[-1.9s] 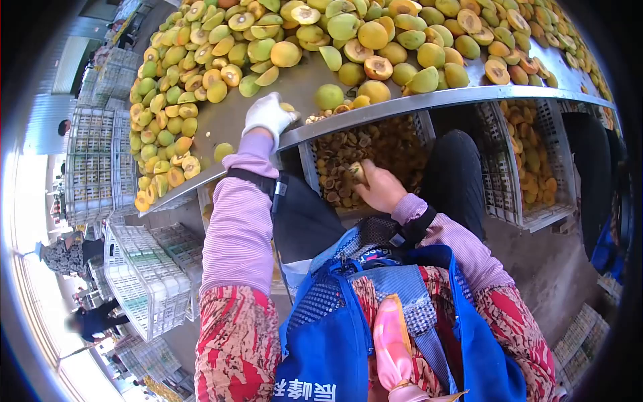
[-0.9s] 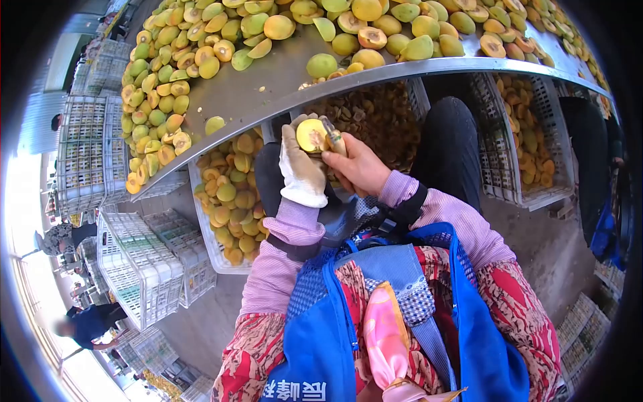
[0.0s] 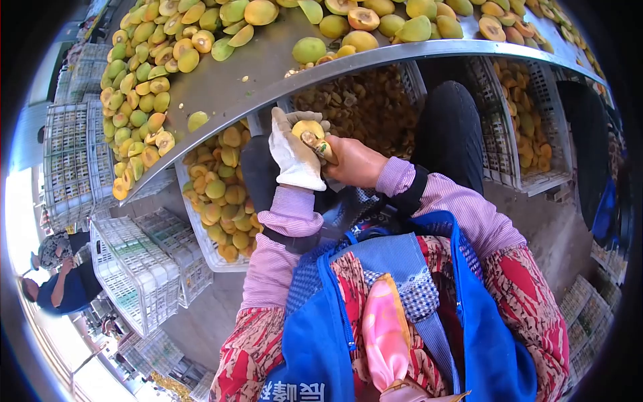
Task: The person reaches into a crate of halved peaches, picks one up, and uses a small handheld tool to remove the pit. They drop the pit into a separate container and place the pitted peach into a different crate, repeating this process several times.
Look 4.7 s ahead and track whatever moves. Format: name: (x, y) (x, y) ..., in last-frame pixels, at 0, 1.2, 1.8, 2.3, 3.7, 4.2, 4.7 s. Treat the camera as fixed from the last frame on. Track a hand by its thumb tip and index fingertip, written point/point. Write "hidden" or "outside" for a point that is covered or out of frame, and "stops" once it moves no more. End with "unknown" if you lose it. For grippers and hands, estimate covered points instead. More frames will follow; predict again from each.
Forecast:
pitting tool with wooden handle: (323, 149) (350, 134) hidden hidden (357, 152) hidden hidden
peach half: (307, 133) (215, 216) hidden hidden hidden hidden hidden
left hand: (268, 111)/(304, 116) (211, 204)/(207, 195) (208, 153)/(189, 151) (216, 205)/(201, 194) (247, 187)/(235, 179) (235, 123)/(229, 113) (196, 166)/(190, 159)
right hand: (327, 166)/(326, 153) (354, 161)/(356, 147) (349, 154)/(356, 152) (348, 162)/(346, 154) (360, 175)/(358, 162) (364, 165)/(362, 154) (370, 168)/(365, 154)

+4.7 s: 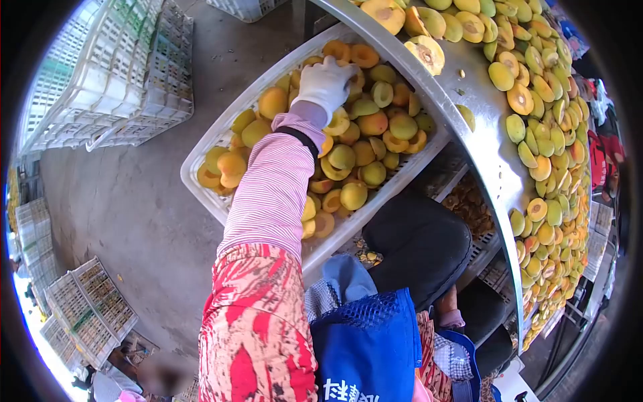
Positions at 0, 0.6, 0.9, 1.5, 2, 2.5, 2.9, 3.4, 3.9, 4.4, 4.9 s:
pitting tool with wooden handle: hidden hidden (444, 268) (438, 267) (432, 271) (440, 268) (455, 272) (461, 279) (468, 295) (479, 310) (482, 304)
white crate of pitted peaches: (320, 146) (320, 146) (320, 146) (300, 144) (306, 150) (371, 173) stops
peach half: hidden hidden hidden hidden hidden hidden hidden hidden (556, 170) (556, 237) (493, 286)
left hand: (350, 85)/(356, 70) (276, 202)/(274, 175) (268, 206)/(260, 182) (259, 247)/(260, 235) (263, 240)/(262, 234) (485, 81)/(479, 64) (530, 71)/(518, 48) (570, 135)/(575, 111) (549, 184)/(556, 169) (557, 246)/(560, 226) (494, 294)/(498, 276)
right hand: (428, 284)/(433, 271) (438, 276)/(430, 269) (429, 278)/(431, 269) (424, 279)/(430, 268) (417, 281)/(419, 275) (430, 278)/(435, 270) (447, 283)/(454, 272) (456, 289)/(458, 279) (460, 307)/(464, 297) (472, 318)/(470, 312) (473, 313)/(478, 309)

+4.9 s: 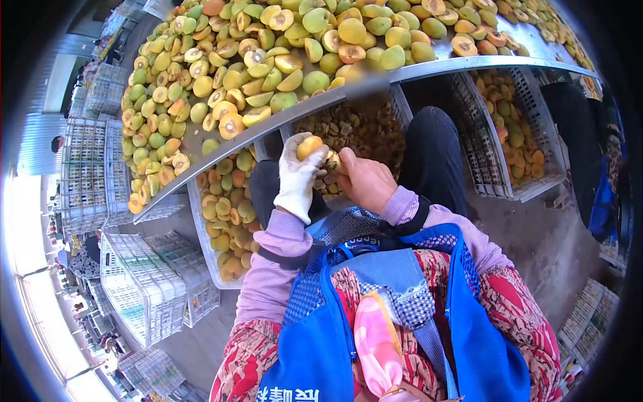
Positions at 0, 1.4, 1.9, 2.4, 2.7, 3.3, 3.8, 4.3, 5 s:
pitting tool with wooden handle: (334, 162) (351, 137) (340, 159) (331, 161) (329, 167) (333, 167) (331, 169) hidden hidden
peach half: (309, 148) (339, 156) (318, 152) (316, 150) (324, 146) (325, 150) (323, 154) (315, 145) (326, 154)
left hand: (321, 146)/(310, 136) (321, 134)/(339, 137) (296, 137)/(316, 133) (301, 133)/(311, 132) (309, 134)/(315, 130) (311, 135)/(321, 132) (311, 141)/(316, 136) (297, 137)/(309, 135) (318, 138)/(320, 138)
right hand: (339, 176)/(348, 165) (345, 152)/(349, 138) (333, 173)/(343, 165) (333, 176)/(336, 163) (332, 180)/(333, 165) (334, 187)/(329, 179) (337, 184)/(338, 171) (334, 154)/(334, 148) (341, 163)/(342, 156)

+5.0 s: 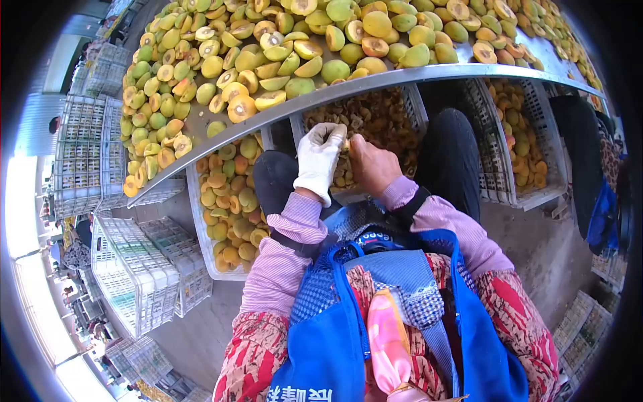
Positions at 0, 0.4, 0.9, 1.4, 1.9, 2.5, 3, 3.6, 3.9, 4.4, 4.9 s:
pitting tool with wooden handle: hidden (364, 143) (349, 122) (351, 155) (343, 156) (346, 159) (359, 169) (355, 167) (357, 153) (350, 154) (342, 154)
peach half: (241, 109) (241, 109) (284, 116) (334, 144) (332, 142) (343, 151) (348, 154) (338, 139) hidden hidden hidden
peach half: (235, 92) (235, 92) (235, 92) (235, 92) (235, 92) (235, 92) (235, 92) (235, 92) (235, 92) (242, 88) (323, 139)
left hand: (338, 128)/(339, 128) (262, 102)/(243, 95) (283, 112)/(277, 98) (303, 126)/(327, 121) (302, 128)/(325, 127) (335, 127)/(344, 134) (337, 130)/(352, 133) (315, 117)/(333, 116) (219, 120)/(204, 117) (244, 89)/(232, 79) (301, 124)/(321, 125)
right hand: (357, 156)/(359, 148) (367, 157)/(372, 145) (338, 142)/(344, 132) (344, 168)/(355, 157) (343, 171)/(350, 157) (350, 179)/(352, 166) (353, 189)/(358, 187) (368, 193)/(367, 189) (360, 169)/(365, 156) (349, 166)/(353, 157) (338, 169)/(346, 158)

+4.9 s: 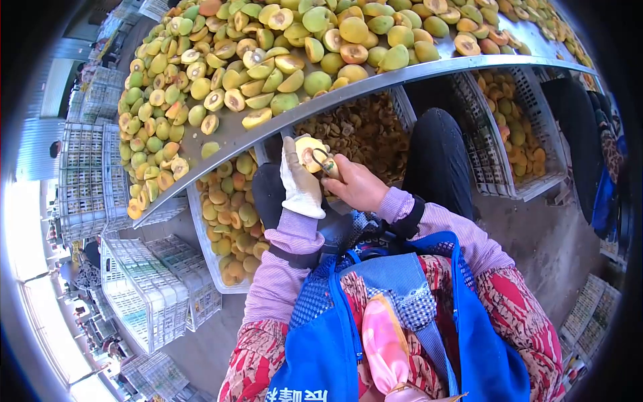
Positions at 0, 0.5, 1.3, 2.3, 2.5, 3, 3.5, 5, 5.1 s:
pitting tool with wooden handle: (329, 166) (323, 164) (324, 163) (330, 168) (336, 171) (341, 189) (354, 164) (330, 165) (328, 166)
peach half: (309, 153) (311, 149) (311, 150) (321, 151) (330, 155) (335, 170) hidden hidden hidden
peach half: (257, 119) (257, 119) (257, 119) (257, 119) (257, 119) (257, 119) (257, 119) (317, 156) (315, 158)
left hand: (286, 141)/(306, 139) (290, 138)/(302, 138) (286, 140)/(301, 137) (309, 136)/(315, 135) (325, 143)/(327, 142) (320, 152)/(337, 154) (224, 155)/(220, 153) (288, 144)/(310, 138) (286, 145)/(308, 141)
right hand: (325, 182)/(333, 170) (327, 181)/(330, 169) (330, 178)/(331, 165) (334, 183)/(331, 175) (342, 194)/(337, 188) (345, 208)/(349, 203) (343, 183)/(349, 175) (333, 181)/(339, 165) (332, 183)/(336, 167)

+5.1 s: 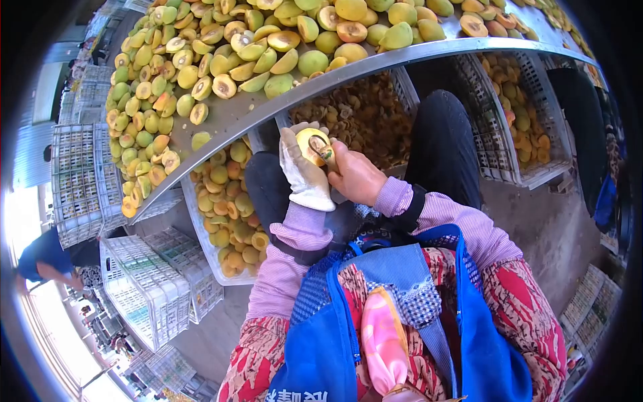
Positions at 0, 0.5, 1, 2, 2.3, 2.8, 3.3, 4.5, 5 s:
pitting tool with wooden handle: (327, 154) (331, 157) (340, 168) (348, 181) (341, 179) (341, 165) (341, 152) (337, 128) (327, 152)
peach half: (312, 146) (322, 144) (322, 155) (334, 171) (334, 163) (328, 155) hidden hidden hidden
peach half: (224, 86) (224, 86) (224, 86) (224, 86) (224, 86) (224, 86) (224, 86) (313, 142) (315, 145)
left hand: (279, 133)/(304, 128) (306, 125)/(315, 127) (329, 140)/(328, 138) (325, 147)/(338, 148) (331, 146)/(334, 143) (300, 133)/(315, 132) (184, 141)/(175, 141) (289, 128)/(311, 122) (286, 132)/(314, 127)
right hand: (331, 172)/(335, 154) (338, 183)/(330, 173) (345, 189)/(342, 181) (347, 203)/(353, 197) (348, 202)/(348, 194) (350, 147)/(353, 141) (345, 166)/(349, 152) (324, 145)/(326, 140) (330, 170)/(337, 154)

